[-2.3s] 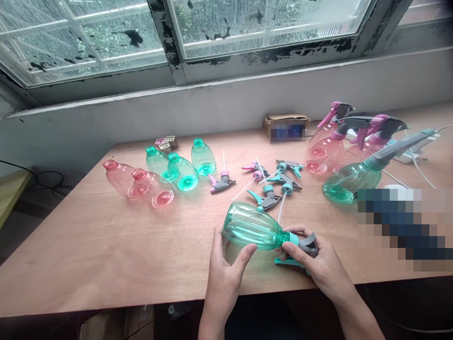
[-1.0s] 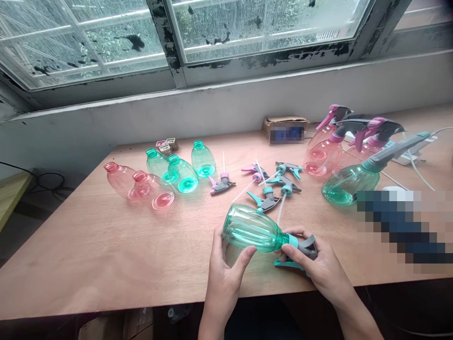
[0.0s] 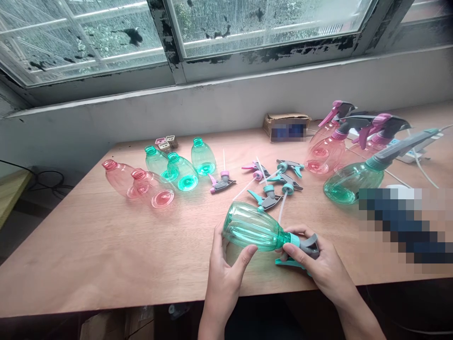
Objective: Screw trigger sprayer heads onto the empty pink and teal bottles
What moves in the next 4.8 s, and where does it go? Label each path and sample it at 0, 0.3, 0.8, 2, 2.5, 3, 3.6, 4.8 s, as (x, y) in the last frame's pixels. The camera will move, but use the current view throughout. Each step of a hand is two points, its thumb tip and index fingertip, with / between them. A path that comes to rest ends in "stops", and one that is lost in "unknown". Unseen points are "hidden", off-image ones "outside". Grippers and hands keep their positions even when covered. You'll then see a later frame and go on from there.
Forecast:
left hand: (253, 240)/(237, 217) (253, 240)/(238, 218) (253, 240)/(238, 218) (254, 239)/(239, 222) (254, 240)/(238, 220) (254, 240)/(239, 220) (254, 244)/(235, 218) (259, 249)/(233, 217)

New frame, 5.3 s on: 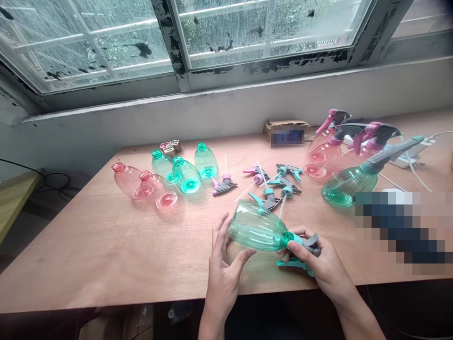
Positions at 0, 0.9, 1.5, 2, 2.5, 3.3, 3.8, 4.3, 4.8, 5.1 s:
teal spray bottle with trigger head: (264, 230) (262, 285) outside (311, 241) (321, 199) (302, 173) stops
teal plastic bottle: (186, 176) (186, 176) (186, 176) (186, 176) (186, 176) (186, 176) (186, 176) (179, 172) (199, 156) (204, 157)
teal and grey trigger sprayer head: (270, 201) (270, 201) (270, 201) (270, 201) (270, 201) (270, 201) (270, 201) (270, 201) (259, 178) (277, 170)
left hand: (250, 244)/(233, 215) outside/(204, 243) outside/(162, 316) (274, 231)/(288, 221) (313, 198)/(307, 184) (277, 187)/(275, 174) (227, 155)/(220, 140) (185, 152)/(173, 145) (203, 162)/(194, 153) (208, 163)/(201, 153)
right hand: (287, 240)/(285, 240) (303, 274)/(297, 290) outside (317, 260)/(321, 221) unknown

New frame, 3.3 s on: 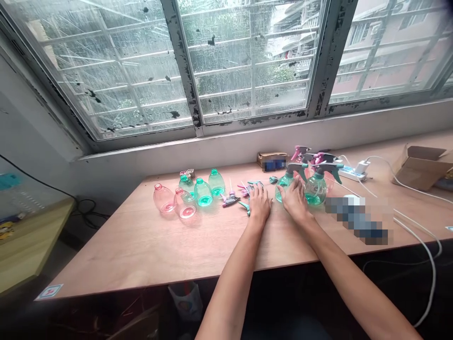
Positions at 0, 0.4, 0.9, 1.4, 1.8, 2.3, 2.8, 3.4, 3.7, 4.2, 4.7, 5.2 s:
teal plastic bottle: (202, 193) (202, 193) (199, 190) (214, 178) (218, 179) (221, 181) (232, 183) (251, 217) (248, 231) (254, 227) (253, 225) (247, 229)
teal and grey trigger sprayer head: (248, 208) (248, 208) (248, 208) (258, 190) (270, 184) (270, 183) (264, 182) (292, 212) (288, 224) (293, 223) (290, 217) (285, 224)
left hand: (272, 198)/(269, 189) (234, 176)/(229, 166) (205, 175)/(197, 171) (217, 182)/(211, 176) (220, 182)/(216, 175) (223, 183)/(218, 174) (234, 189)/(234, 178) (244, 228)/(248, 202) (246, 227)/(227, 215) (251, 232)/(238, 218) (251, 228)/(238, 218) (246, 220)/(234, 219)
right hand: (278, 187)/(285, 177) (270, 197)/(291, 181) (247, 211)/(247, 196) (249, 194)/(251, 187) (258, 180)/(257, 178) (262, 178)/(259, 178) (252, 184)/(250, 184) (272, 217)/(275, 223) (271, 226)/(272, 229) (273, 225)/(275, 228) (272, 219)/(276, 222) (268, 228)/(269, 227)

